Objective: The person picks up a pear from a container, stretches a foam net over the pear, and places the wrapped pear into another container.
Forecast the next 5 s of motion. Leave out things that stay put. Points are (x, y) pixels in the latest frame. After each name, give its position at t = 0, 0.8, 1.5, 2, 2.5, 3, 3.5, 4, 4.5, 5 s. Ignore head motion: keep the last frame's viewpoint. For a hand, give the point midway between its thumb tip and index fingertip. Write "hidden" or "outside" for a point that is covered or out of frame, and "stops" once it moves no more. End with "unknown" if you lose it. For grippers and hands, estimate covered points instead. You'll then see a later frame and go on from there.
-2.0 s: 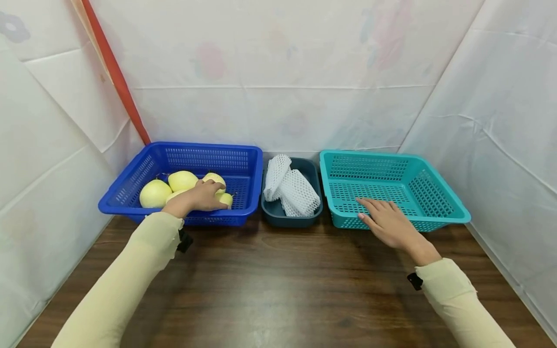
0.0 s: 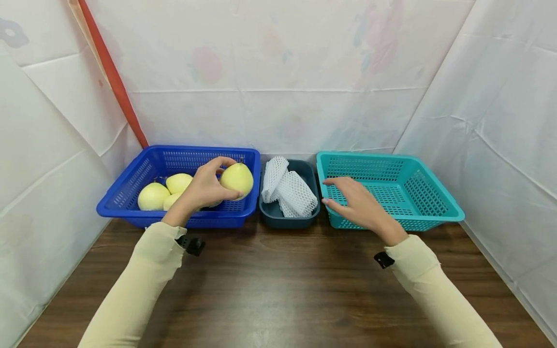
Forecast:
yellow pear: (237, 181) (279, 196) (288, 224) (288, 234) (287, 240) stops
white foam net: (297, 193) (297, 193) (297, 193) (297, 193) (297, 193) (297, 193) (297, 193) (293, 193) (292, 191) (299, 180)
left hand: (231, 180) (273, 196) (282, 226) (282, 237) (280, 245) stops
right hand: (316, 192) (272, 192) (280, 223) (281, 234) (278, 241) (280, 239) (297, 198) (295, 197) (293, 187) (303, 169)

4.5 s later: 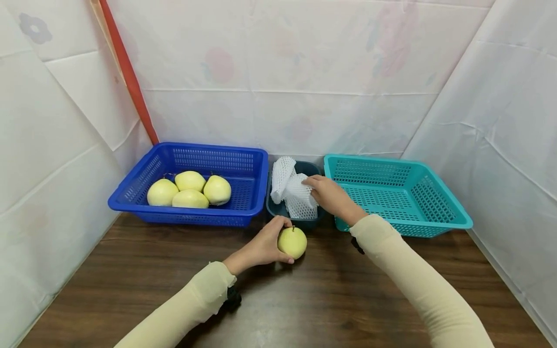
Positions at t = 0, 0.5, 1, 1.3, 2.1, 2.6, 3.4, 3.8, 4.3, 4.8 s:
white foam net: (300, 191) (309, 180) (315, 186) (312, 196) (307, 206) (307, 210) (301, 209) (294, 222) (293, 228) (294, 236)
left hand: (286, 246) (285, 245) (279, 208) (276, 196) (280, 194) (281, 201) (276, 205) (273, 213) (270, 221) (272, 231)
right hand: (299, 188) (310, 170) (319, 173) (318, 182) (304, 192) (294, 202) (295, 205) (295, 220) (296, 224) (298, 230)

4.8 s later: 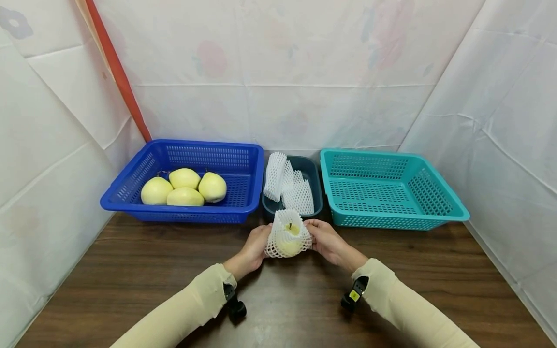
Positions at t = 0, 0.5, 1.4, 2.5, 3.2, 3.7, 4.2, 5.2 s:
yellow pear: (288, 240) (288, 240) (292, 239) (287, 227) (287, 229) (291, 231) (295, 232) (322, 191)
white foam net: (288, 235) (288, 237) (292, 236) (287, 224) (288, 227) (292, 229) (296, 230) (323, 188)
left hand: (268, 228) (266, 230) (268, 228) (263, 223) (263, 222) (269, 223) (275, 224) (262, 204)
right hand: (295, 226) (295, 229) (298, 228) (293, 221) (297, 228) (295, 227) (291, 229) (316, 191)

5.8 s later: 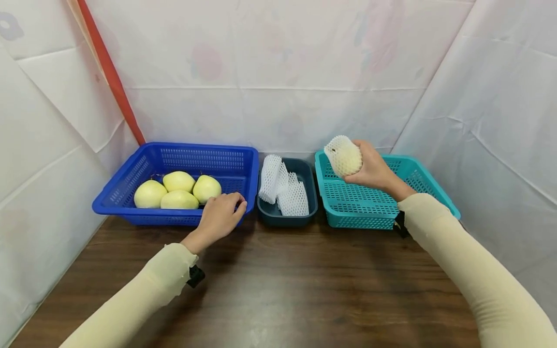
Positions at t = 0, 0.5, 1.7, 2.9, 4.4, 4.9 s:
yellow pear: (346, 159) (341, 165) (338, 183) (348, 180) stops
white foam net: (343, 157) (337, 164) (334, 182) (345, 180) stops
left hand: (237, 205) (236, 207) (236, 209) (236, 206) (178, 201) unknown
right hand: (338, 161) (337, 166) (332, 181) (331, 204) (328, 217) (328, 216)

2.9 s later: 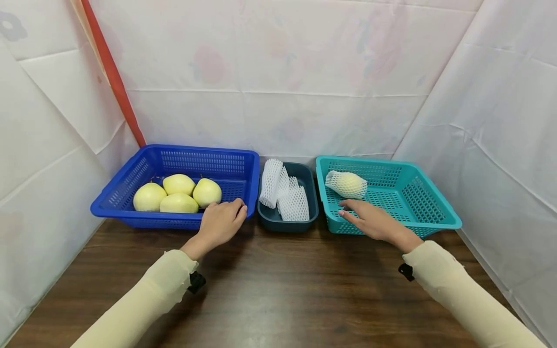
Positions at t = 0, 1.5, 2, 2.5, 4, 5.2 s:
yellow pear: (178, 204) (178, 204) (181, 201) (183, 198) (282, 205) (290, 240)
left hand: (237, 210) (178, 204) unknown
right hand: (332, 209) (329, 221) (330, 221) (329, 221) (274, 203) (283, 239)

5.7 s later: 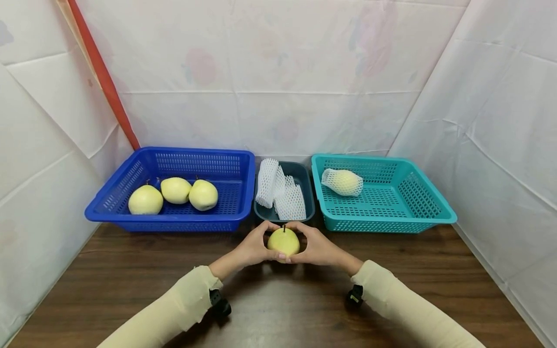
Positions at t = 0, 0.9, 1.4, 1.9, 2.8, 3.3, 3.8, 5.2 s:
white foam net: (266, 182) (266, 182) (266, 182) (265, 180) (276, 181) (288, 183) (299, 206) (283, 223)
left hand: (276, 244) (277, 246) (277, 245) (277, 245) (277, 246) (278, 244) (261, 205) (272, 206)
right hand: (277, 244) (285, 239) (272, 198) (251, 191) (276, 162) (291, 161) (302, 183) (288, 205)

